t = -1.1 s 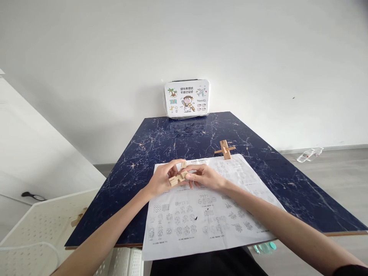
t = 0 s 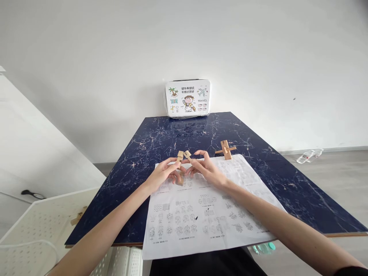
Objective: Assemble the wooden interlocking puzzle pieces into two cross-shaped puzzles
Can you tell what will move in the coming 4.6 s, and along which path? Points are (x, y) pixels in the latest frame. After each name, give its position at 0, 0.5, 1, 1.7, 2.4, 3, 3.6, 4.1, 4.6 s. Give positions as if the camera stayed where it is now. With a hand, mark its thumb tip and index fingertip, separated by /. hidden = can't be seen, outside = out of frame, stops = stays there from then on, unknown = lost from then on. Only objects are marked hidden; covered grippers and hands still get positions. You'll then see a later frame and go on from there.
notched light wooden puzzle piece: (180, 157) (180, 160) (183, 164) (187, 168) (186, 167) (175, 158) (174, 157) (173, 156) (178, 160)
notched light wooden puzzle piece: (188, 156) (185, 161) (180, 166) (184, 170) (183, 167) (175, 157) (174, 156) (172, 155) (177, 159)
notched light wooden puzzle piece: (181, 179) (181, 179) (181, 179) (181, 179) (181, 179) (183, 178) (195, 165) (190, 162) (191, 166)
left hand: (181, 162)/(185, 161) (185, 168)/(181, 153) (187, 174)/(187, 160) (187, 175)/(191, 165) (191, 184)/(188, 162) (182, 165)/(178, 154) (181, 164)/(177, 153) (180, 164)/(174, 150) (185, 172)/(179, 152)
right hand: (193, 161)/(193, 158) (189, 164)/(184, 164) (189, 166)/(190, 164) (190, 162)/(191, 167) (194, 157)/(189, 165) (184, 188)/(180, 167) (194, 157)/(190, 170) (191, 164)/(187, 169) (193, 161)/(191, 170)

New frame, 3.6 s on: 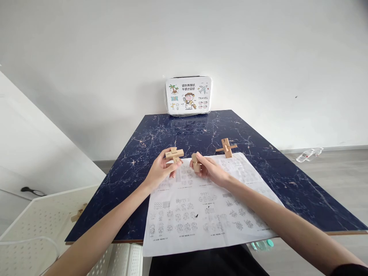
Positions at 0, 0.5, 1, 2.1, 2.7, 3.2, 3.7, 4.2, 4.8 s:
notched light wooden puzzle piece: (175, 155) (173, 154) (178, 158) (185, 168) (184, 167) (186, 172) (207, 149) (212, 151) (212, 151)
notched light wooden puzzle piece: (174, 154) (172, 152) (177, 156) (182, 165) (180, 164) (182, 171) (207, 148) (210, 151) (210, 151)
notched light wooden puzzle piece: (195, 163) (190, 160) (192, 163) (188, 166) (185, 167) (186, 170) (208, 148) (212, 150) (212, 150)
left hand: (181, 162)/(177, 150) (181, 161)/(175, 148) (185, 169)/(179, 149) (189, 178)/(185, 157) (189, 178)/(184, 157) (190, 181)/(189, 160) (184, 169)/(183, 156) (180, 168)/(182, 164) (173, 165)/(176, 166)
right hand: (195, 155)/(191, 168) (192, 162)/(187, 167) (193, 159)/(191, 167) (192, 163)/(197, 175) (191, 161)/(184, 170) (190, 163)/(197, 174) (204, 148)/(204, 154) (190, 161)/(192, 165) (187, 177)/(188, 182)

